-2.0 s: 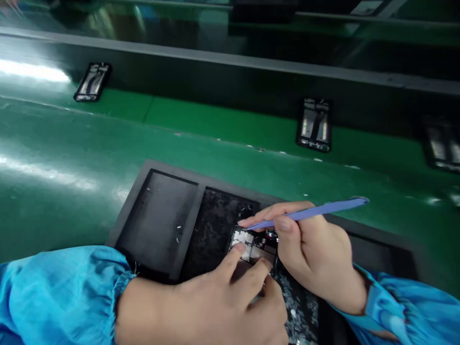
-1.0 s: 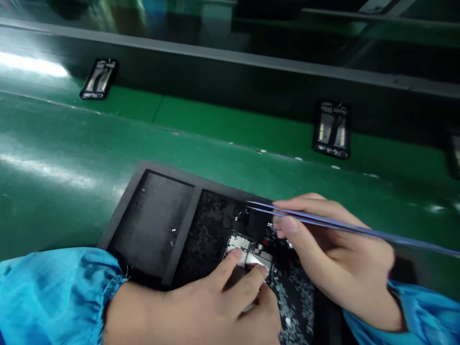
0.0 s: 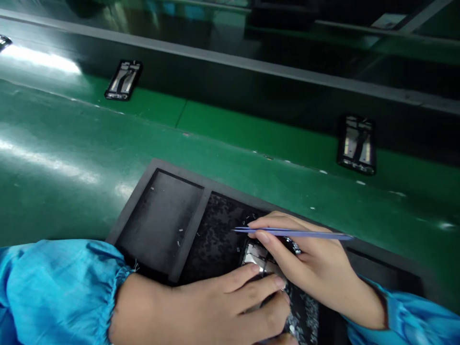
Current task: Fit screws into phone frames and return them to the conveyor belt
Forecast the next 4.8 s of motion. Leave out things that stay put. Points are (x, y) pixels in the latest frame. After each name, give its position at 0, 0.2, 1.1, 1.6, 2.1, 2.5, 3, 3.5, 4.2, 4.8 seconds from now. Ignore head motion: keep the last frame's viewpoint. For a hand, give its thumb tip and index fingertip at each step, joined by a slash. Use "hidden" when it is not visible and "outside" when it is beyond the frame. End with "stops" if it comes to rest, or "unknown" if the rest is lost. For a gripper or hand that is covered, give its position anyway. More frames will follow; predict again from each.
purple tweezers: (293, 233) (289, 232) (331, 239) (335, 238) (339, 225) (331, 227) (339, 222) (325, 218) (322, 218) (356, 204)
black phone frame with silver plates: (259, 271) (260, 272) (232, 292) (224, 291) (220, 285) (218, 284) (218, 283) (218, 283) (216, 283) (283, 126)
left hand: outside/(291, 332) outside/(290, 332) (253, 236)/(253, 237) (257, 244)/(257, 239) (255, 242)/(256, 235) (256, 244)/(257, 238) (253, 244)/(255, 236) (253, 244)/(256, 238) (255, 244)/(257, 240) (256, 234)/(245, 221)
right hand: (259, 231)/(249, 228) (258, 231)/(248, 230) (300, 230)/(300, 234) (306, 235)/(326, 245) (315, 235)/(339, 239) (313, 240)/(332, 243) (314, 233)/(340, 233) (304, 234)/(324, 229) (302, 235)/(321, 228) (335, 209)/(349, 200)

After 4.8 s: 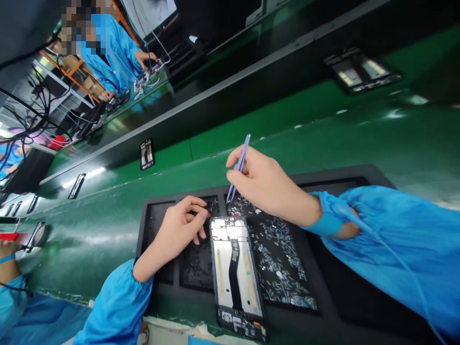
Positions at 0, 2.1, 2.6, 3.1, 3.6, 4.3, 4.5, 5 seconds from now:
purple tweezers: (239, 168) hidden hidden (277, 268) (311, 318) (291, 301) (290, 300) (280, 277)
black phone frame with silver plates: (147, 153) (163, 147) (167, 143) (169, 138) (192, 247) (224, 298) (229, 292) (229, 265)
left hand: (205, 215)/(203, 211) (174, 149)/(152, 140) (176, 147)/(154, 140) (180, 144)/(154, 132) (224, 265)/(182, 208) outside/(244, 299) outside/(246, 297) (264, 330)/(249, 298)

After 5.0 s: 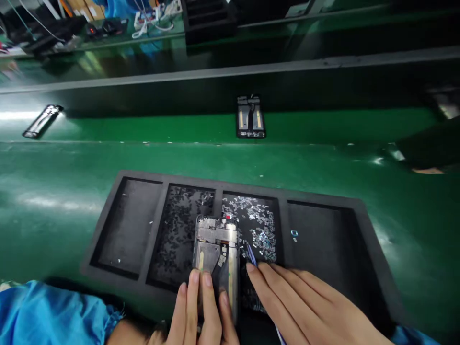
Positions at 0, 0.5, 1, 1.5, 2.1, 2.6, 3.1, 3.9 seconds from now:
purple tweezers: (263, 287) (248, 244) (233, 200) (249, 182) (241, 191) (249, 190) (244, 188) (229, 192)
black phone frame with silver plates: (216, 270) (217, 255) (222, 253) (221, 253) (217, 264) (216, 265) (216, 265) (219, 251)
left hand: (233, 337)/(221, 300) (228, 300)/(233, 272) (225, 286)/(234, 267) (223, 291)/(235, 270) (241, 339)/(236, 269) (237, 337)/(236, 266) (238, 332)/(235, 267) (222, 278)/(235, 264)

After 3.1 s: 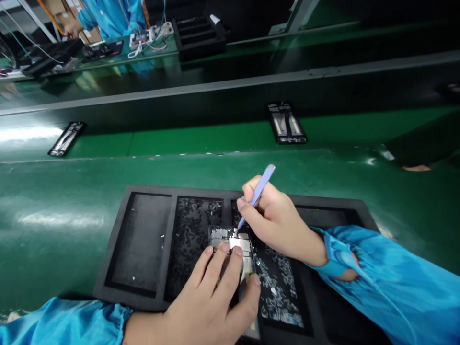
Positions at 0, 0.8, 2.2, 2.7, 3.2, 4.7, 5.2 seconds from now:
purple tweezers: (256, 197) (241, 201) (250, 199) (255, 204) (254, 205) (250, 201) (250, 201)
black phone frame with silver plates: (234, 276) (243, 263) (241, 270) (234, 273) stops
left hand: outside/(254, 277) (242, 289)/(254, 274) (238, 285)/(249, 271) (230, 266)/(220, 231) (231, 267)/(220, 229) (226, 268)/(221, 232) (225, 267)/(221, 233)
right hand: (240, 201)/(249, 203) (225, 206)/(221, 208) (234, 203)/(227, 212) (235, 210)/(228, 219) (235, 207)/(232, 220) (233, 205)/(230, 216) (235, 205)/(230, 216)

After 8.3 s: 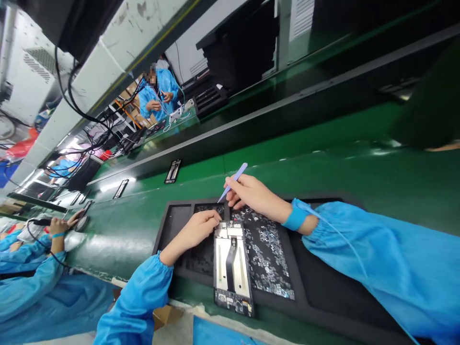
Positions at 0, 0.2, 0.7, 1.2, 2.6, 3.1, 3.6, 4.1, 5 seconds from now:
purple tweezers: (233, 182) (236, 177) (262, 152) (277, 229) (274, 194) (270, 195) (274, 218) (259, 224) (237, 199)
black phone frame with silver plates: (232, 267) (230, 267) (225, 256) (217, 147) (222, 145) stops
black phone frame with silver plates: (173, 171) (173, 171) (173, 171) (173, 171) (193, 156) (195, 155) (222, 239) (236, 246) (265, 267)
left hand: (217, 219)/(218, 225) (202, 221)/(203, 219) (225, 274)/(198, 240) (220, 157)/(210, 141) (201, 161)/(189, 147) (203, 162)/(194, 147) (228, 242)/(200, 195) (238, 247)/(219, 224) (255, 279)/(248, 243)
right hand: (222, 182)/(222, 187) (224, 178)/(223, 178) (247, 151)/(246, 161) (265, 224)/(257, 224) (259, 198)/(268, 215) (256, 198)/(264, 212) (254, 221)/(241, 213) (247, 225)/(236, 221) (228, 208)/(220, 205)

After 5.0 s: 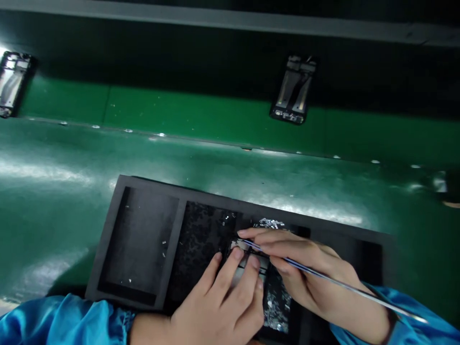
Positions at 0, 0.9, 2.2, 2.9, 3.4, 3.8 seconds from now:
purple tweezers: (327, 279) (326, 282) (247, 224) (270, 223) (291, 225) (294, 232)
black phone frame with silver plates: (247, 273) (245, 270) (243, 268) (243, 280) (239, 277) (246, 300)
left hand: outside/(260, 282) (270, 339)/(258, 284) (269, 341)/(262, 282) (262, 334)/(262, 282) (260, 328)/(259, 278) (250, 313)/(252, 272)
right hand: (267, 257)/(256, 250) (267, 253)/(255, 249) (225, 225)/(221, 225) (247, 225)/(238, 226) (267, 231)/(259, 233) (273, 239)/(260, 239)

